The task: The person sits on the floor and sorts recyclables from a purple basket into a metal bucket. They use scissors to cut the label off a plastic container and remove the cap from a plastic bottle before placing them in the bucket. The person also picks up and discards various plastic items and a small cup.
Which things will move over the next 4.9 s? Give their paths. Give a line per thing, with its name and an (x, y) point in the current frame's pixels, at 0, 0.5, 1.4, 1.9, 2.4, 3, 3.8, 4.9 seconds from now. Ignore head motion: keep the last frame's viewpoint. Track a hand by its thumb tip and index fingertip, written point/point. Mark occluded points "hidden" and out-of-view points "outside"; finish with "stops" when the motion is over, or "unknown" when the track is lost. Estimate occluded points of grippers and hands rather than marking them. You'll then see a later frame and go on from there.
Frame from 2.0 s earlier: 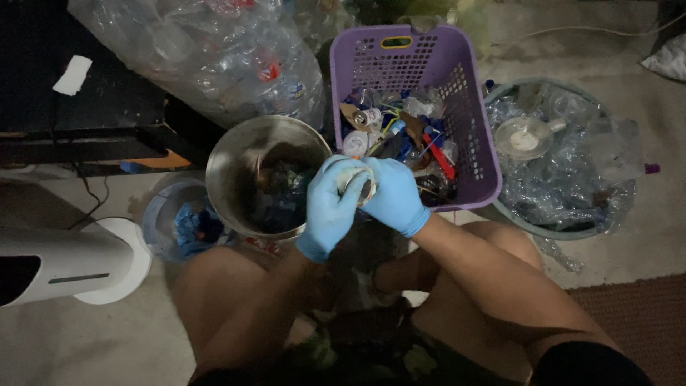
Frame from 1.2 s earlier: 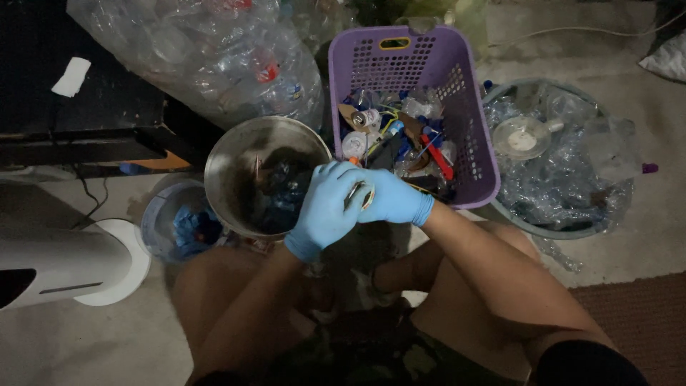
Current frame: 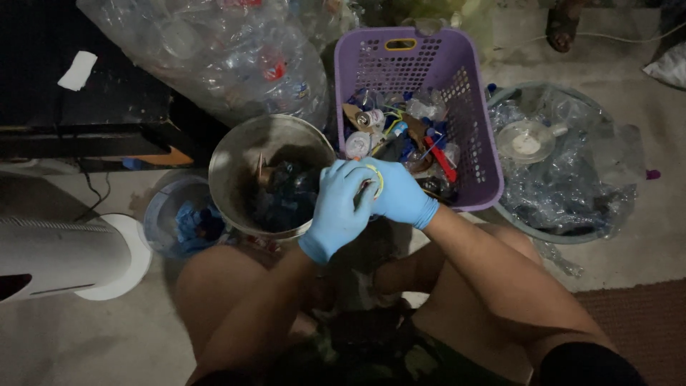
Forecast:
small white and yellow plastic cup: (369, 183) (365, 190) (364, 181) (353, 168) (349, 160) (340, 163) (420, 107) (585, 159)
foil cup lid: (368, 199) (367, 197) (332, 174) (269, 171) hidden hidden hidden hidden
left hand: (380, 186)/(376, 185) (371, 194)/(373, 186) (351, 166)/(351, 160) (270, 173)/(269, 174) (268, 138)/(267, 139) (356, 179)/(353, 144) (336, 166)/(313, 142) (342, 180)/(321, 170)
right hand: (355, 204)/(359, 181) (358, 210)/(355, 189) (352, 200)/(356, 170) (343, 189)/(343, 155) (337, 180)/(343, 154) (341, 200)/(346, 185) (425, 127)/(431, 118) (591, 167)/(613, 172)

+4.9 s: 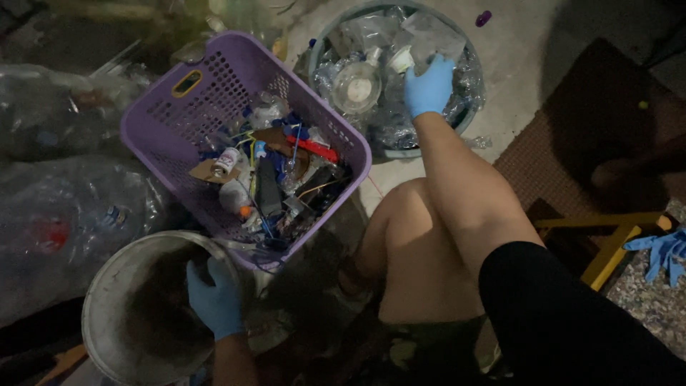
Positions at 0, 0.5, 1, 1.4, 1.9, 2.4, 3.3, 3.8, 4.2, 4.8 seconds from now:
small translucent plastic bottle: hidden hidden hidden hidden hidden hidden (202, 212) (186, 257) (213, 225) (221, 215)
white bottle cap: hidden hidden hidden hidden hidden hidden (173, 204) (157, 254) (195, 227) (205, 218)
blue and white bottle label: hidden hidden hidden hidden hidden hidden (219, 216) (202, 258) (223, 226) (232, 215)
left hand: (210, 262)/(192, 263) (217, 257)/(203, 255) (211, 256)/(221, 264) (212, 257)/(226, 268) (214, 254)/(211, 262) (221, 256)/(227, 261) (205, 253)/(204, 253) (166, 282)/(164, 262) (212, 246)/(209, 234) (216, 270)/(207, 242)
right hand: (411, 68)/(431, 59) (420, 67)/(427, 56) (305, 122)/(299, 111) (300, 179)/(297, 169) (265, 149)/(257, 144) (261, 154)/(269, 151) (219, 247)/(198, 211) (199, 291)/(198, 257) (231, 236)/(227, 214) (238, 220)/(237, 206)

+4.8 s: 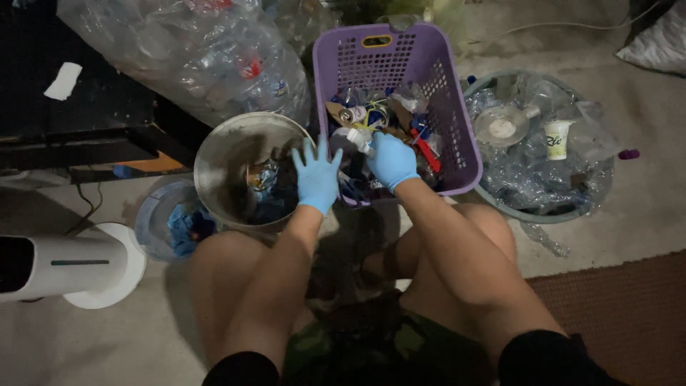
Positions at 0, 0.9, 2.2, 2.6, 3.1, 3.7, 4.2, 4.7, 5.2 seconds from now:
small translucent plastic bottle: (363, 142) (361, 132) (340, 166) (344, 161) (344, 161) (327, 156) (310, 140) (286, 148) (300, 149)
white bottle cap: (353, 135) (353, 124) (325, 159) (330, 152) (330, 153) (310, 156) (179, 194) hidden hidden
blue and white bottle label: (370, 147) (368, 140) (349, 169) (354, 166) (354, 168) (336, 158) (320, 144) (297, 154) (309, 160)
left hand: (328, 175)/(337, 153) (332, 161)/(316, 140) (329, 156)/(328, 150) (326, 155)/(332, 139) (325, 159)/(332, 141) (305, 145)/(304, 163) (177, 190)/(181, 193) (168, 213)/(164, 207) (298, 166)/(284, 147)
right hand: (373, 153)/(377, 144) (371, 149)/(378, 140) (344, 191)/(340, 177) (352, 188)/(349, 170) (350, 188)/(348, 168) (344, 162)/(335, 144) (311, 158)/(319, 140) (283, 171)/(292, 152) (291, 176)/(305, 158)

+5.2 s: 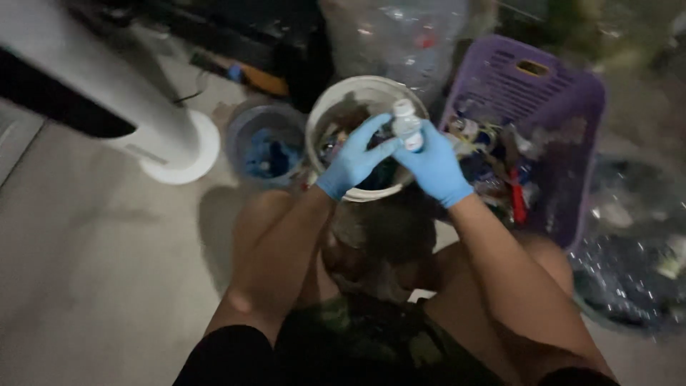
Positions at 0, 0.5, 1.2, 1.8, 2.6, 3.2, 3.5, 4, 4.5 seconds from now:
small translucent plastic bottle: (407, 125) (427, 106) (444, 87) (421, 84) (421, 89) (420, 86) (422, 89) (428, 90) (416, 95)
dark-handled scissors: hidden hidden (484, 163) (470, 190) (462, 190) (463, 188) (460, 188) (458, 189) (454, 188)
blue and white bottle label: (412, 139) (432, 125) (446, 107) (421, 104) (421, 112) (420, 108) (422, 112) (428, 110) (416, 111)
left hand: (398, 141)/(391, 117) (453, 100)/(433, 89) (440, 67)/(466, 68) (408, 61)/(440, 84) (425, 75)/(432, 78) (421, 66)/(428, 74) (427, 71)/(430, 79) (435, 115)/(439, 69) (402, 66)/(429, 79)
right hand: (388, 147)/(407, 136) (448, 185)/(455, 180) (478, 166)/(489, 135) (488, 204)/(459, 207) (475, 202)/(456, 210) (473, 200)/(461, 210) (470, 200)/(457, 211) (468, 200)/(454, 213) (459, 199)/(452, 215)

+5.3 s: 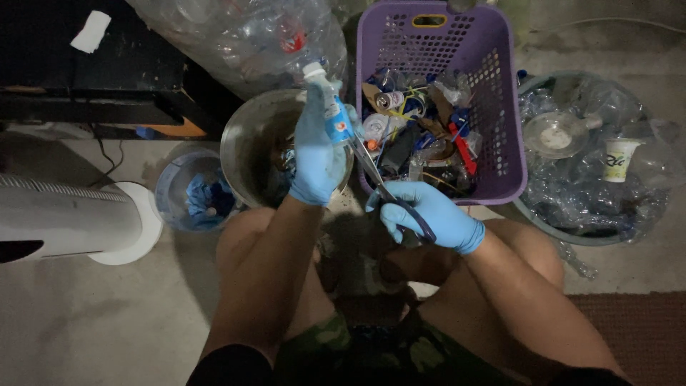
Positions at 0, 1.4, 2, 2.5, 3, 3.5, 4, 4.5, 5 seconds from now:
small translucent plastic bottle: (328, 103) (323, 107) (322, 112) (328, 112) (384, 142) (407, 128) (414, 128) (417, 124) (412, 128)
dark-handled scissors: (384, 192) (382, 167) (372, 173) (373, 174) (390, 192) stops
blue and white bottle label: (337, 121) (332, 124) (331, 129) (337, 132) (382, 159) (403, 143) (409, 141) (411, 138) (406, 145)
left hand: (304, 85)/(343, 91) (298, 91)/(333, 100) (303, 93)/(319, 101) (315, 94)/(326, 98) (380, 127)/(380, 115) (394, 162)/(397, 150) (396, 158)/(396, 150) (398, 158)/(398, 152) (390, 156)/(388, 152)
right hand: (384, 207)/(377, 216) (383, 185)/(389, 169) (376, 192)/(379, 180) (387, 184)/(389, 186) (387, 152)/(380, 139) (400, 141)/(401, 134) (406, 141)/(411, 142) (408, 140)/(415, 141) (405, 141)/(407, 132)

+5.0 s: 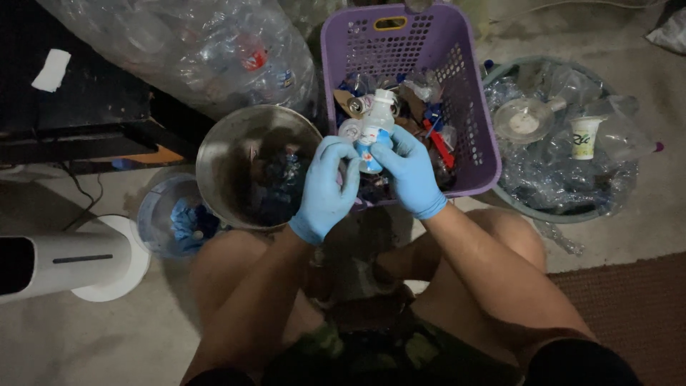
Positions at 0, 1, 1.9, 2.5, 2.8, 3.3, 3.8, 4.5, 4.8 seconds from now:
small translucent plastic bottle: (376, 131) (387, 135) (377, 142) (376, 141) (375, 142) (372, 145) (376, 141) stops
blue and white bottle label: (372, 148) (373, 161) (370, 150) (365, 152) (364, 163) (357, 160) (362, 172) (372, 173) (370, 170)
left hand: (358, 160)/(355, 157) (372, 161)/(367, 160) (369, 161)/(365, 159) (366, 157)/(354, 147) (372, 162)/(363, 162) (355, 153)/(352, 150) (371, 164)/(364, 158) (370, 166)/(368, 161) (362, 164)/(364, 159)
right hand: (371, 145)/(372, 136) (370, 139)/(378, 122) (383, 135)/(377, 119) (384, 133)/(378, 121) (384, 136)/(378, 120) (376, 140)/(369, 122) (371, 147)/(376, 123) (381, 142)/(381, 123) (384, 142)/(382, 127)

